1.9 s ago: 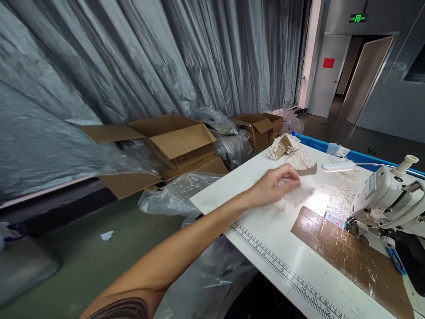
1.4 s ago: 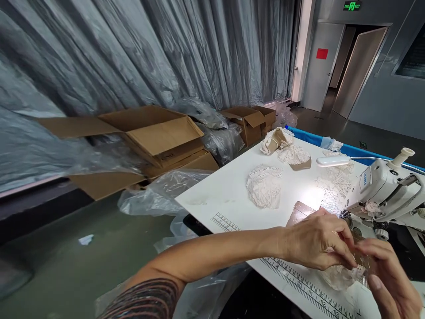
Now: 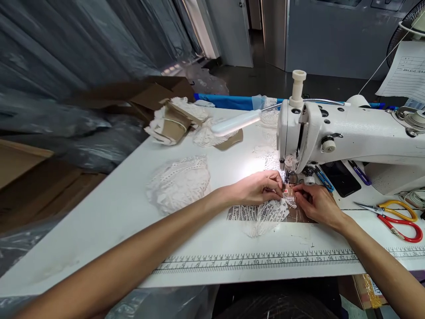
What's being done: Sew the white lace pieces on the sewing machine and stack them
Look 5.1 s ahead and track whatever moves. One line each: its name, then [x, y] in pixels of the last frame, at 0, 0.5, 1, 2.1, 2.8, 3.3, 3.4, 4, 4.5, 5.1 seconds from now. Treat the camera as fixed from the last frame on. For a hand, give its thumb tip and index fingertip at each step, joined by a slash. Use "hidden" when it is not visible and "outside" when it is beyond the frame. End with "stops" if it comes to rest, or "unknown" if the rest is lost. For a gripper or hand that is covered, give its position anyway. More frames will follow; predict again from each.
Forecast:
white lace piece: [263, 214] [261, 215] [263, 198] [267, 198] [268, 197] [268, 195] stops
left hand: [281, 196]/[282, 200] [279, 198]/[274, 198] [282, 177]/[279, 178] [277, 195]/[277, 197] [273, 200]/[275, 203] [278, 201]/[277, 205] [278, 202]/[279, 205] [277, 193]/[279, 195] [279, 201]/[280, 204] [278, 202]/[283, 205]
right hand: [296, 194]/[291, 193] [280, 204]/[281, 211] [279, 201]/[279, 192] [294, 214]/[282, 206] [295, 213]/[283, 207] [295, 194]/[285, 188] [292, 196]/[284, 188] [296, 209]/[282, 209] [295, 206]/[281, 203] [292, 202]/[281, 195]

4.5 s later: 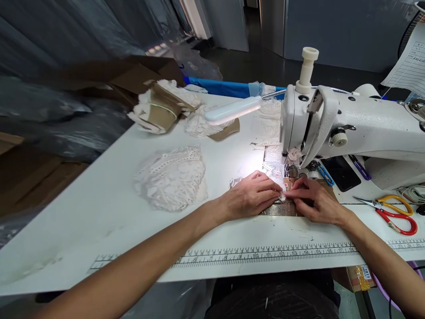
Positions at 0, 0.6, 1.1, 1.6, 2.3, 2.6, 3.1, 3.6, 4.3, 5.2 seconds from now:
left hand: [278, 195]/[280, 199] [278, 196]/[283, 199] [278, 197]/[282, 200] [277, 192]/[278, 189] [276, 195]/[278, 186] [276, 195]/[279, 184] [276, 195]/[278, 185] [276, 192]/[279, 185] [273, 192]/[280, 186] [274, 186]/[281, 180]
right hand: [295, 200]/[281, 197] [292, 196]/[280, 189] [298, 193]/[283, 187] [294, 202]/[279, 201] [295, 201]/[279, 200] [295, 201]/[280, 199] [295, 201]/[279, 200] [292, 202]/[280, 199] [289, 206]/[280, 200] [291, 200]/[278, 193]

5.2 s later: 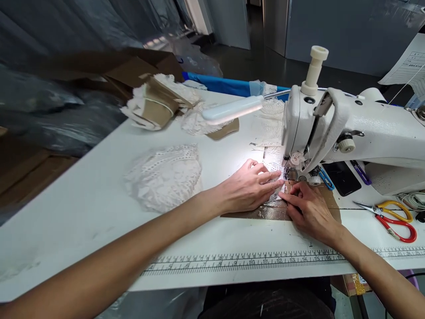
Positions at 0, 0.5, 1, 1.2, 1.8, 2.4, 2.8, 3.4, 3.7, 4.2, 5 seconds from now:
white lace piece: [271, 187] [272, 184] [270, 184] [270, 183] [271, 183] [270, 184] [270, 185] [270, 181] [270, 177] stops
right hand: [290, 204]/[278, 196] [294, 199]/[281, 189] [290, 206]/[278, 194] [290, 205]/[277, 193] [290, 201]/[278, 192] [291, 198]/[279, 191] [291, 198]/[280, 191] [291, 199]/[280, 190] [290, 195]/[281, 182] [302, 185]/[298, 185] [289, 197]/[280, 191]

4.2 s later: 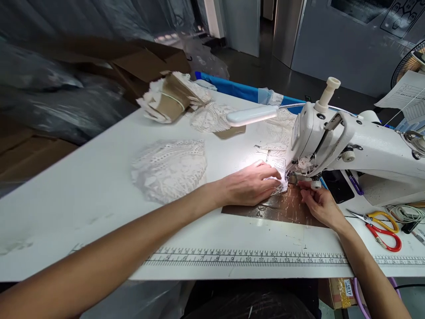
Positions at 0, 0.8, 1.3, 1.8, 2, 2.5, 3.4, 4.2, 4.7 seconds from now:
white lace piece: [274, 180] [271, 179] [273, 180] [274, 179] [274, 179] [274, 178] [271, 170] [271, 170] [270, 178]
blue thread snips: [323, 183] [323, 183] [323, 183] [323, 180] [321, 181] [323, 183] [290, 185] [288, 183] [304, 232]
left hand: [276, 188]/[278, 188] [279, 189]/[277, 191] [280, 190]/[279, 192] [282, 190]/[281, 191] [282, 189]/[281, 190] [280, 187]/[281, 189] [279, 179]/[281, 169] [280, 180]/[281, 169] [275, 177]/[272, 179]
right hand: [301, 190]/[296, 190] [288, 200]/[279, 194] [291, 199]/[282, 194] [319, 182]/[314, 177] [317, 183]/[313, 179] [322, 182]/[319, 185] [285, 184]/[289, 184] [280, 180]/[286, 182] [303, 232]/[301, 228]

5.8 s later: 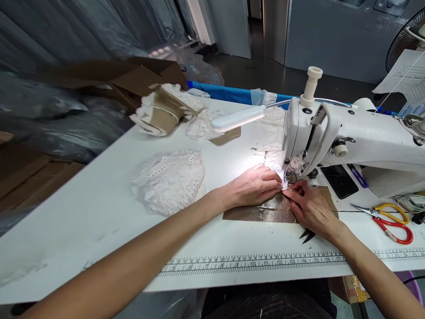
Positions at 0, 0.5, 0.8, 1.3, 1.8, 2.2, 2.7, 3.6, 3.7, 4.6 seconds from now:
white lace piece: [271, 176] [270, 175] [270, 176] [271, 176] [271, 177] [270, 176] [269, 186] [269, 186] [269, 186] [268, 182]
left hand: [280, 189]/[278, 191] [281, 188]/[279, 189] [281, 187]/[280, 187] [282, 189]/[280, 193] [281, 189]/[280, 192] [280, 189]/[277, 193] [277, 195]/[279, 196] [274, 197]/[279, 194] [275, 197]/[278, 193] [278, 196]/[281, 182]
right hand: [292, 200]/[282, 193] [295, 190]/[285, 184] [292, 193]/[283, 186] [295, 192]/[285, 187] [298, 195]/[286, 187] [294, 198]/[283, 190] [293, 198]/[283, 190] [294, 201]/[284, 188] [295, 200]/[284, 187] [302, 177]/[300, 189]

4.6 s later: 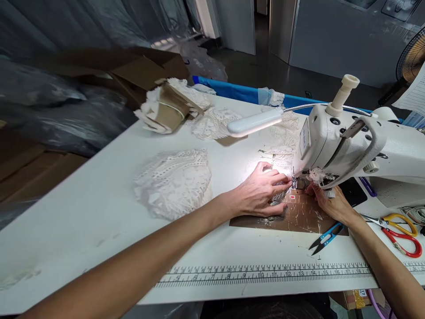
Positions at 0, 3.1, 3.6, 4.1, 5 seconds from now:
white lace piece: [278, 187] [280, 172] stops
white lace piece: hidden [169, 197] [241, 236] [245, 253] [262, 281]
left hand: [287, 202]/[290, 188] [178, 195]/[185, 201] [231, 207]/[231, 209] [259, 233]/[265, 228] [270, 235]/[274, 221]

